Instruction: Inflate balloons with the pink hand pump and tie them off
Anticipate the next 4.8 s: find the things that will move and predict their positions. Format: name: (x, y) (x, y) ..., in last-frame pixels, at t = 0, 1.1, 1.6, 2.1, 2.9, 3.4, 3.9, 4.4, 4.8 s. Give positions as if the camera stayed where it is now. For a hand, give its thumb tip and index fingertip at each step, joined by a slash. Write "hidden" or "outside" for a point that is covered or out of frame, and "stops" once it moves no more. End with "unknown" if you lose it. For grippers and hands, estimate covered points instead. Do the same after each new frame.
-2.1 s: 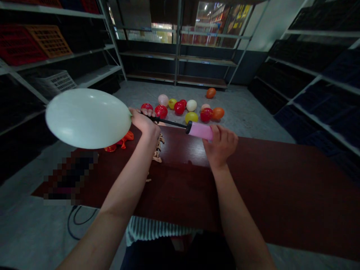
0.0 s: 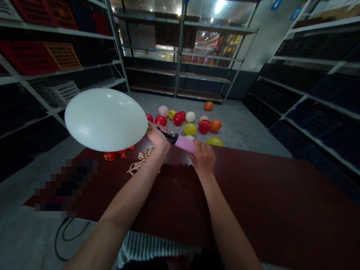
pale mint-white balloon: (106, 120) (103, 123) (92, 126) (54, 123) (103, 125) (85, 125) (60, 124) (102, 124) (102, 125)
left hand: (147, 119)/(155, 129) (150, 118)/(159, 129) (135, 115)/(145, 125) (114, 111)/(125, 119) (150, 119)/(159, 128) unknown
right hand: (190, 149)/(194, 141) (188, 152)/(191, 143) (189, 151)/(192, 141) (193, 150)/(196, 142) (186, 152)/(189, 143) (183, 153)/(189, 143) (194, 149)/(198, 142) stops

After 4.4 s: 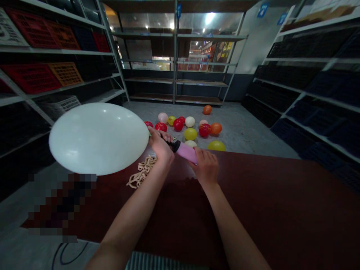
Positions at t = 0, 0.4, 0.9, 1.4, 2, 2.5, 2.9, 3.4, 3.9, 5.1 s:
pale mint-white balloon: (99, 139) (100, 139) (63, 141) (101, 139) (89, 135) (58, 140) (93, 138) (99, 135) (70, 142) (79, 141)
pink hand pump: (183, 151) (183, 150) (188, 150) (183, 150) (182, 150) (192, 150) (186, 151) (183, 150) (193, 150) (189, 149)
left hand: (148, 125)/(160, 138) (140, 125)/(151, 135) (117, 125)/(128, 132) (144, 126)/(154, 136) (136, 124)/(146, 135) (118, 124)/(130, 132) (139, 126)/(151, 137) (143, 126)/(154, 137) (123, 127)/(135, 133) (132, 127)/(142, 134)
right hand: (190, 157)/(194, 148) (192, 156)/(195, 147) (198, 155)/(201, 146) (192, 155)/(195, 148) (191, 157)/(194, 147) (200, 155)/(203, 146) (194, 156)/(197, 148) (192, 157)/(194, 147) (203, 155)/(205, 146) (199, 155)/(202, 145)

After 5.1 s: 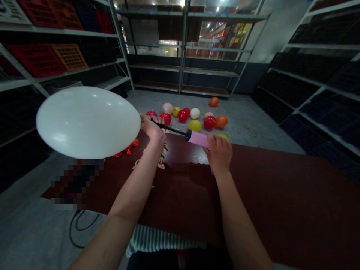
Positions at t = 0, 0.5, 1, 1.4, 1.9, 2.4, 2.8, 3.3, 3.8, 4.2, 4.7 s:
pale mint-white balloon: (88, 122) (79, 128) (107, 129) (103, 127) (85, 128) (114, 124) (111, 122) (81, 124) (91, 127) (112, 128) (76, 120)
left hand: (138, 112)/(149, 120) (133, 112)/(144, 120) (155, 115)/(164, 126) (145, 114)/(154, 123) (130, 112)/(143, 120) (154, 114)/(165, 126) (154, 114)/(165, 127) (131, 111)/(143, 120) (136, 113)/(150, 122) (153, 117)/(165, 126) (131, 112)/(141, 120)
right hand: (204, 145)/(208, 135) (207, 143)/(211, 135) (196, 146)/(199, 136) (199, 146)/(202, 135) (212, 144)/(213, 134) (197, 145)/(200, 135) (198, 146)/(201, 135) (210, 144)/(212, 134) (202, 144)/(205, 135) (197, 145)/(199, 134) (205, 144)/(209, 133)

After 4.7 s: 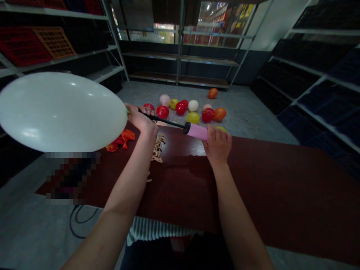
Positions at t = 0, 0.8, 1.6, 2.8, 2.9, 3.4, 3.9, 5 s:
pale mint-white balloon: (62, 113) hidden (66, 111) (104, 111) (99, 116) (58, 116) hidden (53, 117)
pink hand pump: (193, 130) (187, 132) (193, 129) (186, 131) (185, 131) (195, 131) (189, 130) (195, 130)
right hand: (203, 137)/(207, 125) (194, 138)/(197, 126) (204, 137)/(206, 123) (195, 139)/(197, 127) (195, 138)/(197, 127) (205, 137)/(208, 126) (196, 136)/(200, 126) (205, 136)/(208, 126)

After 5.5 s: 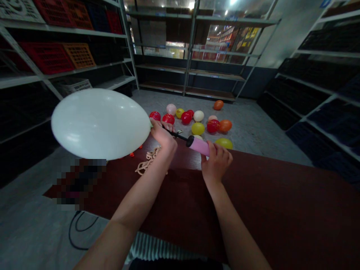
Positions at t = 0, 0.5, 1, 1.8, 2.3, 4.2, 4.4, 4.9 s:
pale mint-white balloon: (101, 124) (107, 115) (76, 123) (113, 119) hidden hidden (85, 128) (85, 134)
pink hand pump: (197, 144) (191, 143) (203, 145) (196, 144) (192, 142) (196, 144) (203, 145) (206, 145)
left hand: (150, 117)/(160, 128) (153, 115)/(164, 128) (135, 113)/(146, 123) (157, 118)/(171, 132) unknown
right hand: (205, 151)/(207, 141) (201, 151)/(204, 141) (214, 151)/(216, 141) (203, 152)/(206, 142) (203, 151)/(203, 140) (207, 152)/(207, 141) (212, 151)/(214, 140) (215, 151)/(215, 140)

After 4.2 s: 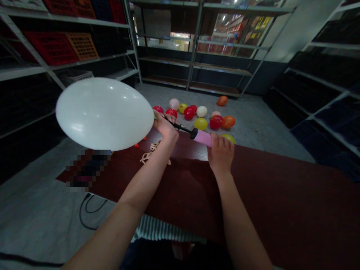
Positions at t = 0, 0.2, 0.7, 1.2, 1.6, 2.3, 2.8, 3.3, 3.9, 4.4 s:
pale mint-white balloon: hidden (95, 116) (94, 122) (105, 121) (127, 119) (110, 123) (127, 120) (99, 113) (96, 119) (120, 115)
pink hand pump: (200, 137) (207, 137) (210, 137) (201, 137) (200, 137) (207, 138) (198, 138) (203, 137) (207, 137) (196, 138)
right hand: (211, 145)/(211, 134) (216, 143)/(218, 133) (219, 143)/(220, 133) (209, 145)/(210, 134) (210, 145)/(210, 134) (217, 144)/(217, 134) (207, 146)/(207, 134) (213, 146)/(213, 133) (215, 144)/(216, 134) (204, 145)/(204, 135)

